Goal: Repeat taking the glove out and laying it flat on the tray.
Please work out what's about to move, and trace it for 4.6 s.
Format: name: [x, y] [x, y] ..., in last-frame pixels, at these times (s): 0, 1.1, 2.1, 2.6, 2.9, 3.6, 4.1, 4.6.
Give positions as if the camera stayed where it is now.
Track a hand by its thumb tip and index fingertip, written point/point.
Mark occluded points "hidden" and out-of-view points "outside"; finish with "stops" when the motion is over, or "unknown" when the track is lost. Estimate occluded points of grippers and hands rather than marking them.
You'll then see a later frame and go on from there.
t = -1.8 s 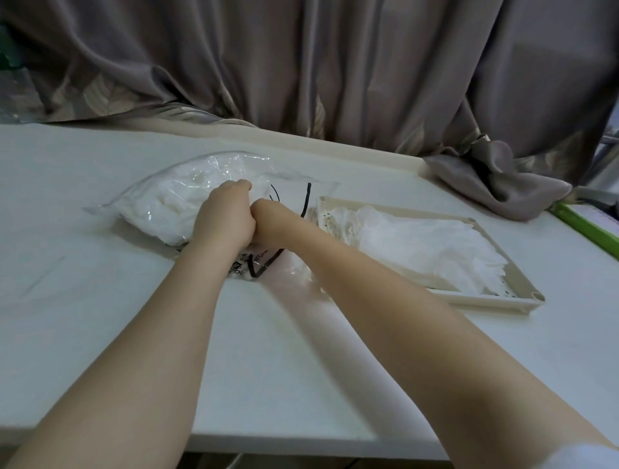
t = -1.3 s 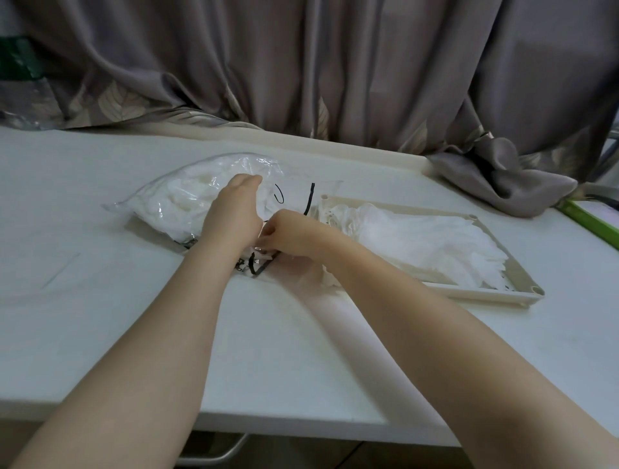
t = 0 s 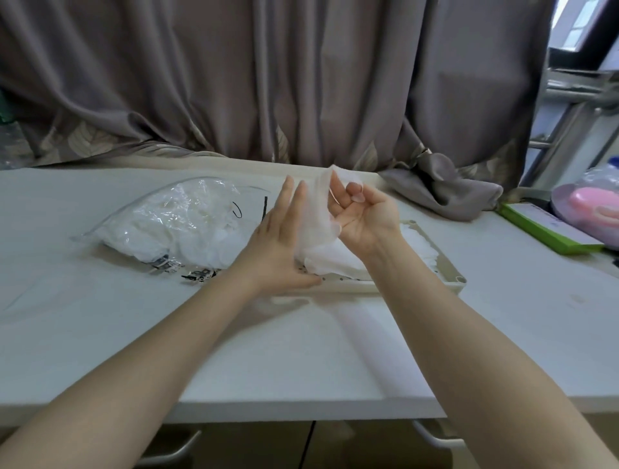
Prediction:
clear plastic bag of gloves: [179, 224] [179, 224] [179, 224] [179, 224] [179, 224] [171, 211] [164, 217] [168, 216]
white disposable glove: [317, 213] [364, 231] [380, 242] [361, 248] [359, 246] [363, 242] stops
white disposable glove: hidden hidden hidden hidden hidden hidden [229, 246] [281, 214]
left hand: [329, 276]/[304, 178] [317, 186]/[330, 189] [334, 214]/[341, 218] [349, 221]/[344, 221] [350, 273]/[313, 227] [205, 238]/[211, 211] [216, 247]/[222, 216] [237, 256]/[237, 230]
right hand: [348, 185]/[356, 194] [358, 210]/[367, 219] [401, 233]/[403, 237] [354, 255]/[358, 223] [363, 279]/[384, 230] [251, 234]/[255, 242] [239, 246]/[247, 245] [307, 188]/[297, 182]

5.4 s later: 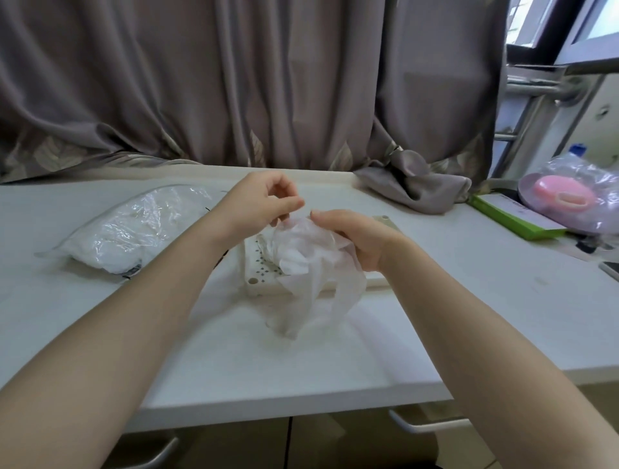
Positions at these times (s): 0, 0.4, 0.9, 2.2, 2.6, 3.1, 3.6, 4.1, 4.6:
white disposable glove: [314, 269] [337, 265] [350, 223] [333, 241] stops
white disposable glove: hidden hidden hidden hidden hidden hidden hidden [256, 226] [288, 224]
left hand: [301, 202]/[296, 202] [333, 221]/[330, 220] [296, 182]/[309, 188] [334, 266]/[310, 230] [314, 249]/[291, 217] [170, 242]/[181, 217] [174, 231]/[178, 201] [216, 238]/[224, 208] [282, 183]/[299, 187]
right hand: [306, 218]/[287, 233] [320, 207]/[303, 215] [367, 208]/[378, 216] [330, 276]/[339, 228] [332, 250]/[361, 208] [217, 236]/[204, 236] [198, 253]/[190, 253] [268, 192]/[266, 202] [299, 207]/[287, 172]

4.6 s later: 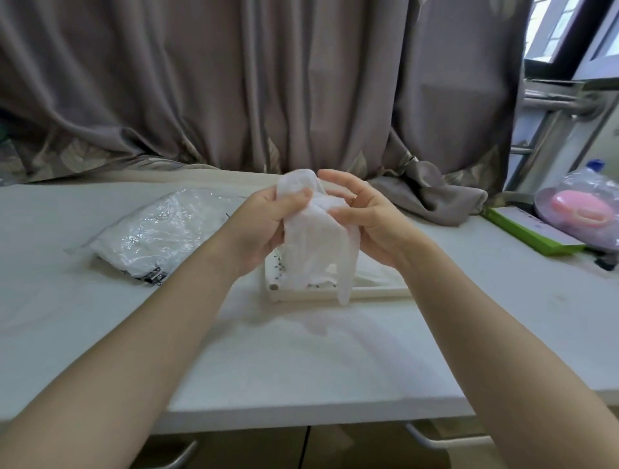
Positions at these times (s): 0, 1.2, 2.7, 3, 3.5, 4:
white disposable glove: [314, 232] [374, 195] [364, 252] stops
left hand: [310, 192]/[326, 196] [340, 180]/[343, 179] [323, 233]/[313, 214] [228, 240]/[231, 223] [198, 235]/[199, 212] [205, 238]/[207, 208]
right hand: [325, 216]/[314, 181] [406, 179]/[409, 183] [353, 234]/[363, 202] [257, 227]/[252, 236] [221, 244]/[217, 228] [228, 247]/[221, 243]

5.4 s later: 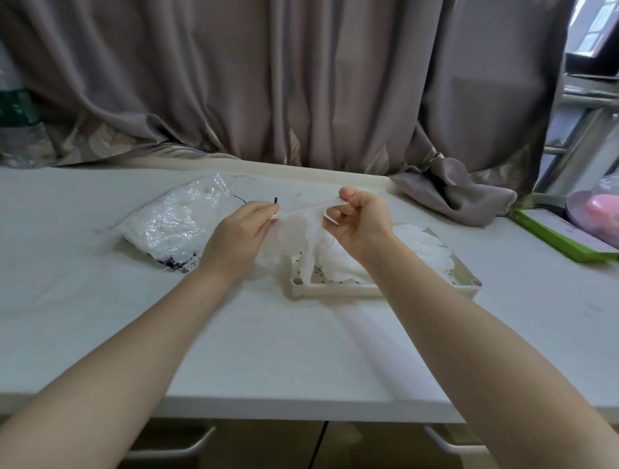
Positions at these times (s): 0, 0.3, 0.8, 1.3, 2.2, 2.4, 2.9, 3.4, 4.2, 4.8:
white disposable glove: [298, 230] [296, 227] [337, 234] [391, 232] [427, 171] [401, 208] [397, 244] [381, 247] stops
white disposable glove: hidden hidden hidden hidden hidden hidden hidden hidden [251, 262] [292, 232]
left hand: [273, 216]/[276, 208] [255, 193]/[261, 199] [289, 200]/[287, 170] [357, 205]/[356, 206] [366, 134]/[363, 136] [359, 196]/[358, 191] [360, 243]/[341, 251] [364, 270]/[330, 232] [229, 199]/[253, 194] [290, 214]/[288, 222]
right hand: [344, 212]/[345, 201] [363, 216]/[358, 203] [389, 200]/[396, 199] [434, 216]/[431, 206] [442, 167]/[449, 172] [422, 219]/[422, 218] [414, 240]/[424, 254] [382, 281]/[404, 232] [256, 244]/[266, 235] [290, 215]/[287, 216]

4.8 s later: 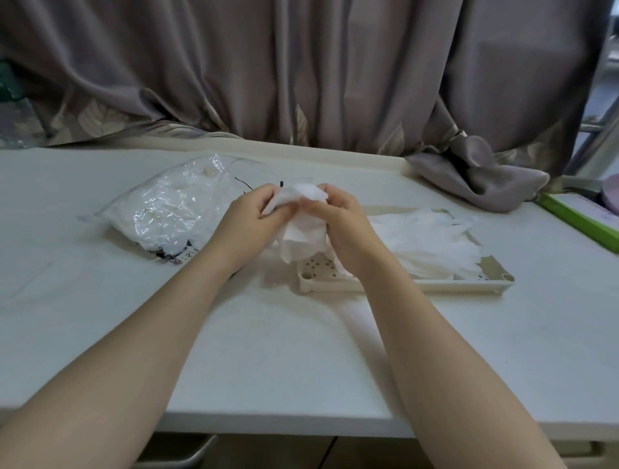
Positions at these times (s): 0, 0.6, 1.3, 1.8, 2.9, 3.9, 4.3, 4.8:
white disposable glove: [300, 220] [331, 189] [339, 222] [371, 251] [431, 200] [403, 239] [386, 241] [378, 240]
left hand: [298, 200]/[295, 209] [299, 164]/[329, 189] [293, 177]/[331, 178] [324, 196]/[346, 233] [395, 134]/[404, 145] [364, 177]/[366, 188] [381, 258]/[345, 227] [362, 263]/[324, 212]
right hand: [298, 201]/[295, 201] [349, 161]/[317, 174] [396, 257]/[389, 259] [426, 178]/[426, 173] [464, 188]/[454, 198] [459, 204]/[438, 199] [398, 266]/[414, 216] [405, 275]/[419, 217]

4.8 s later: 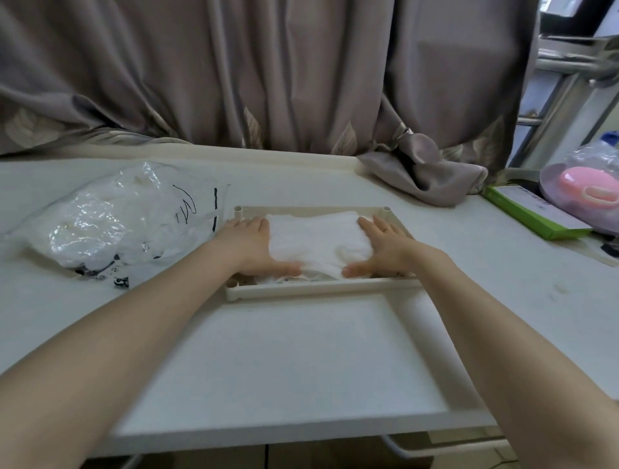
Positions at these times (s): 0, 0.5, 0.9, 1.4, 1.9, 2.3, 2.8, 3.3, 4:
clear plastic bag of gloves: [118, 219] [118, 219] [108, 218] stops
white disposable glove: [317, 242] [341, 238] [341, 238] [341, 238] [341, 238] [341, 238] [341, 238] [341, 238] hidden
white disposable glove: hidden [180, 272] [182, 270] [236, 233] [262, 206] [261, 231] [306, 213] [348, 152] [316, 247]
left hand: [298, 266]/[265, 216] [171, 221]/[181, 220] [160, 225]/[186, 199] [239, 239]/[253, 187] [240, 181]/[260, 187] [281, 146]/[294, 185] [275, 124]/[294, 138] [299, 144]/[305, 143] [312, 229]/[300, 220]
right hand: [342, 275]/[360, 216] [211, 218]/[185, 216] [200, 234]/[202, 234] [255, 211]/[249, 203] [288, 212]/[275, 204] [314, 174]/[295, 172] [335, 210]/[321, 211] [384, 135]/[365, 131] [310, 250]/[310, 215]

